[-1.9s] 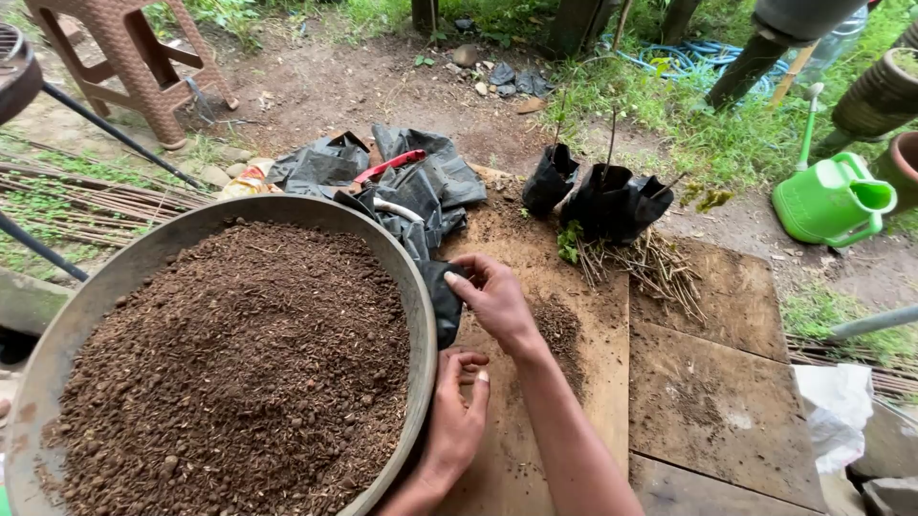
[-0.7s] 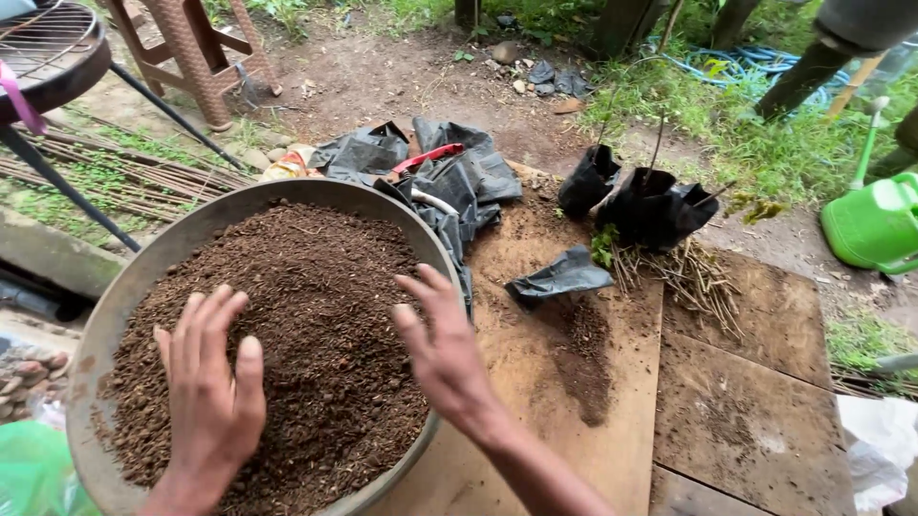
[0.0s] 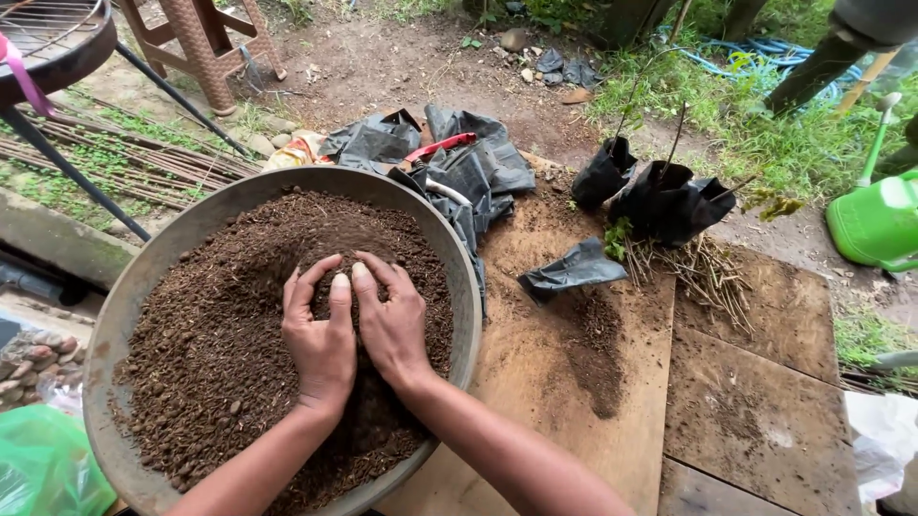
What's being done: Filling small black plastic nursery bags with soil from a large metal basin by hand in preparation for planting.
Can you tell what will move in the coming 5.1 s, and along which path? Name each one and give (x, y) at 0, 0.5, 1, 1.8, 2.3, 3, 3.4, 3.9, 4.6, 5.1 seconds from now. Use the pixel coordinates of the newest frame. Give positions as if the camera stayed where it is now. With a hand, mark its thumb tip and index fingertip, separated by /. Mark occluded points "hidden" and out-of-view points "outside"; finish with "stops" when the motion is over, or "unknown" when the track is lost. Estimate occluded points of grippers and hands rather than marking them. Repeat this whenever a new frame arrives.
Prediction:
small black plastic nursery bag: (572, 272) (572, 272) (572, 272) (572, 272) (580, 253) (584, 255) (586, 261) (586, 264) (585, 261) (579, 271)
double handful of brown soil: (341, 285) (385, 295) (619, 349) (617, 360) (609, 346) stops
left hand: (342, 282)/(339, 261) (375, 274)/(371, 253) (542, 306)/(546, 288) (566, 323)/(572, 304) (562, 288)/(554, 246) (577, 298)/(565, 236) (559, 292)/(564, 275) (552, 291)/(557, 276) (580, 297)/(576, 245) (578, 300)/(578, 248)
right hand: (361, 269)/(357, 252) (397, 266)/(396, 246) (560, 297)/(551, 274) (580, 334)/(582, 316) (624, 256)/(630, 250) (583, 262)/(597, 264) (577, 291)/(598, 280) (568, 288)/(594, 285) (564, 278)/(573, 270) (572, 280)/(580, 275)

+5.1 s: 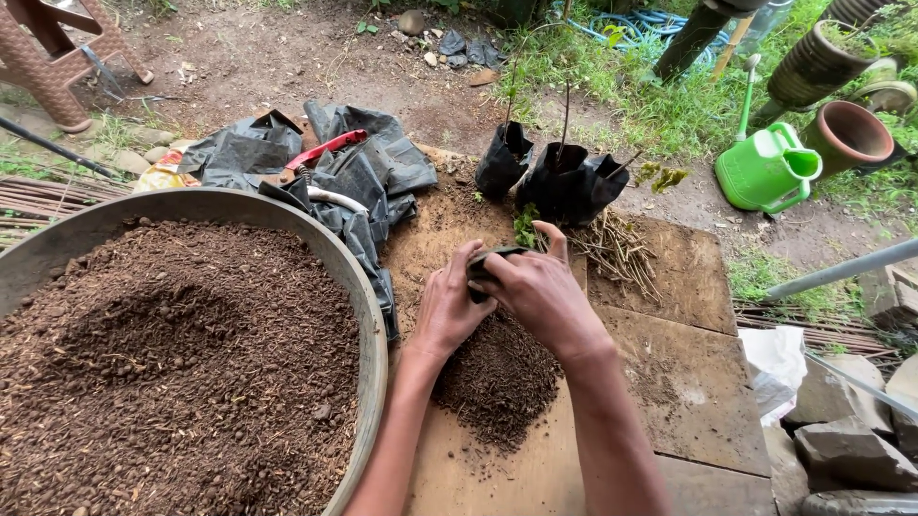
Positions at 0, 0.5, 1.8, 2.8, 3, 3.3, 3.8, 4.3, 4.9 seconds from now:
right hand: (476, 284)/(485, 276) (483, 263)/(487, 260) (500, 369)/(483, 337) (503, 257)/(489, 242) (515, 257)/(503, 240) (487, 376)/(469, 323) (491, 374)/(462, 343) (500, 315)/(488, 296) (500, 257)/(489, 238)

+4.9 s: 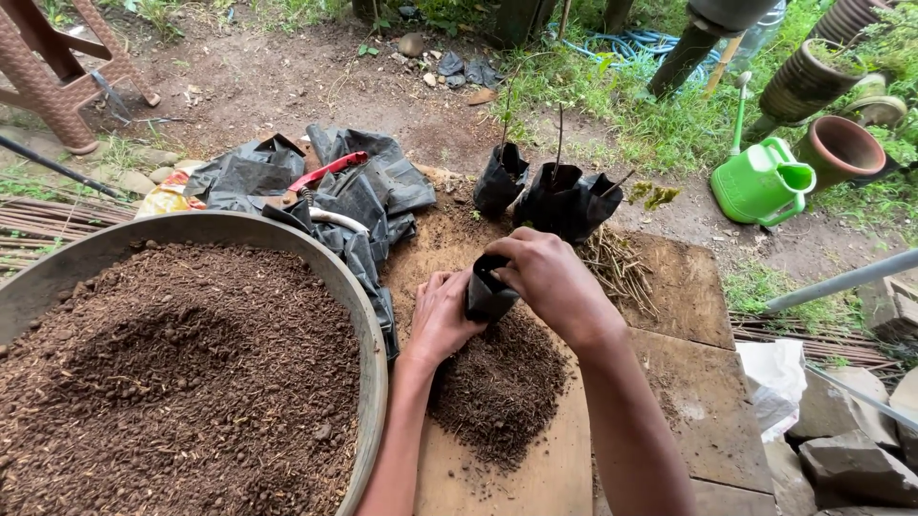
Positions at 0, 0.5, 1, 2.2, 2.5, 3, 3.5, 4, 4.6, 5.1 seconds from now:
left hand: (487, 327)/(482, 273) (505, 308)/(482, 248) (515, 328)/(468, 245) (516, 331)/(460, 236) (514, 317)/(452, 229) (440, 263)/(481, 241) (443, 275)/(505, 256) (446, 272)/(493, 251) (443, 273)/(487, 248) (440, 268)/(500, 254)
right hand: (496, 273)/(484, 255) (485, 397)/(468, 343) (480, 374)/(457, 371) (521, 273)/(507, 250) (504, 368)/(515, 322) (503, 372)/(485, 354) (515, 288)/(500, 268) (511, 368)/(514, 321) (501, 396)/(479, 380) (504, 271)/(495, 255)

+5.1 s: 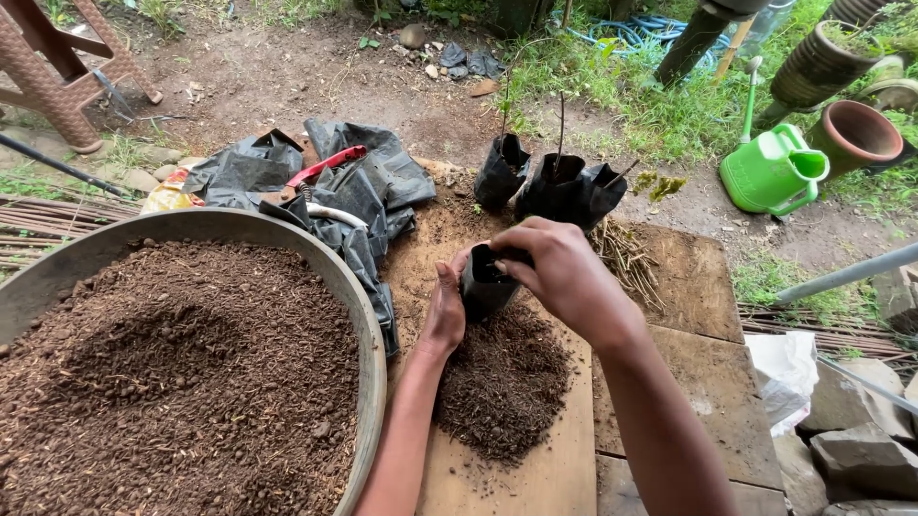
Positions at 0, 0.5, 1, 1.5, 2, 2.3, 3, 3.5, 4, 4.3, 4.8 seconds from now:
left hand: (438, 262)/(500, 247) (445, 269)/(483, 239) (439, 270)/(489, 242) (425, 262)/(487, 245) (429, 261)/(487, 244) (433, 260)/(484, 242) (442, 266)/(492, 253) (432, 258)/(493, 255) (423, 257)/(478, 244) (424, 255)/(478, 243) (446, 259)/(491, 249)
right hand: (503, 265)/(494, 249) (506, 405)/(510, 341) (498, 414)/(491, 391) (507, 291)/(497, 273) (505, 314)/(499, 283) (477, 441)/(461, 385) (499, 361)/(486, 349) (488, 278)/(476, 261) (450, 435)/(440, 375) (500, 393)/(469, 381) (529, 397)/(495, 372)

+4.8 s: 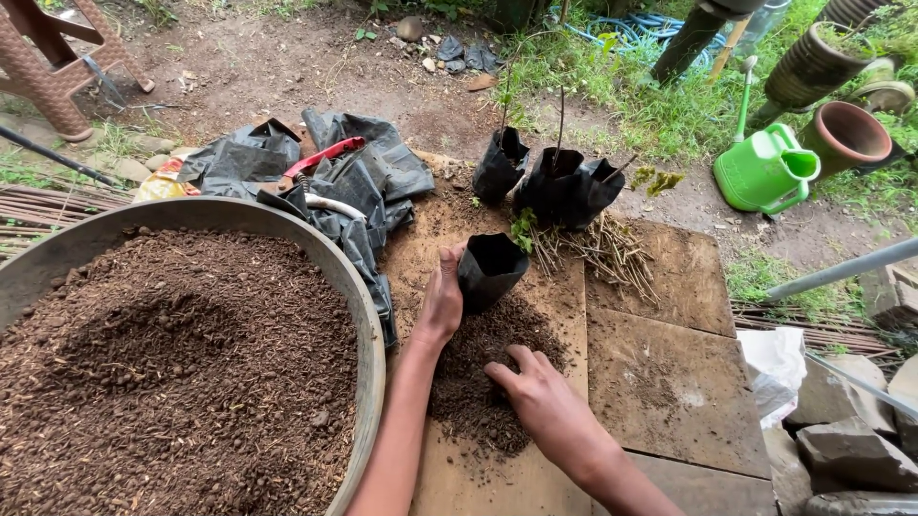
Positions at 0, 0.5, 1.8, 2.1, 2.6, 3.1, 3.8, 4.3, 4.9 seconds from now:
small black plastic nursery bag: (489, 271) (481, 276) (484, 274) (477, 277) (488, 277) (499, 287) (499, 282) (510, 310) (510, 310)
left hand: (445, 250)/(489, 241) (437, 248)/(495, 248) (429, 249)/(492, 245) (428, 250)/(497, 249) (431, 254)/(493, 249) (437, 261)/(506, 242) (439, 246)/(482, 231) (575, 148)/(651, 139) (559, 170)/(644, 181)
right hand: (526, 388)/(492, 363) (518, 291)/(501, 277) (515, 334)/(504, 322) (497, 255)/(486, 240) (490, 324)/(492, 270) (471, 323)/(494, 274) (485, 332)/(525, 239) outside outside/(386, 489)

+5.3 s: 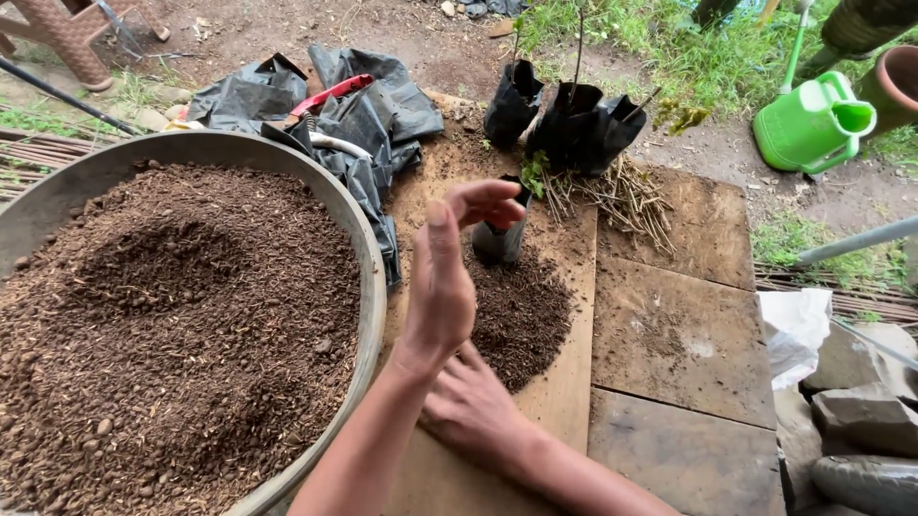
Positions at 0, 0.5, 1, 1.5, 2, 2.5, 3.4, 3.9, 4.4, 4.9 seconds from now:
small black plastic nursery bag: (499, 229) (499, 229) (499, 212) (504, 214) (501, 213) (497, 219) (510, 212) (509, 220) (503, 224) (497, 228)
left hand: (436, 216)/(511, 195) (434, 214)/(476, 190) (502, 247)/(478, 174) (528, 264)/(496, 177) (531, 259)/(475, 166) (519, 267)/(486, 166) (529, 249)/(485, 164) (464, 210)/(490, 171) (456, 212)/(496, 176) (448, 204)/(501, 180)
right hand: (414, 409)/(393, 373) (447, 326)/(429, 298) (470, 349)/(470, 300) (494, 323)/(475, 311) (506, 329)/(479, 322) (511, 213)/(502, 196) (504, 370)/(489, 348) (474, 375)/(494, 355) (508, 320)/(503, 324) (518, 217)/(515, 193)

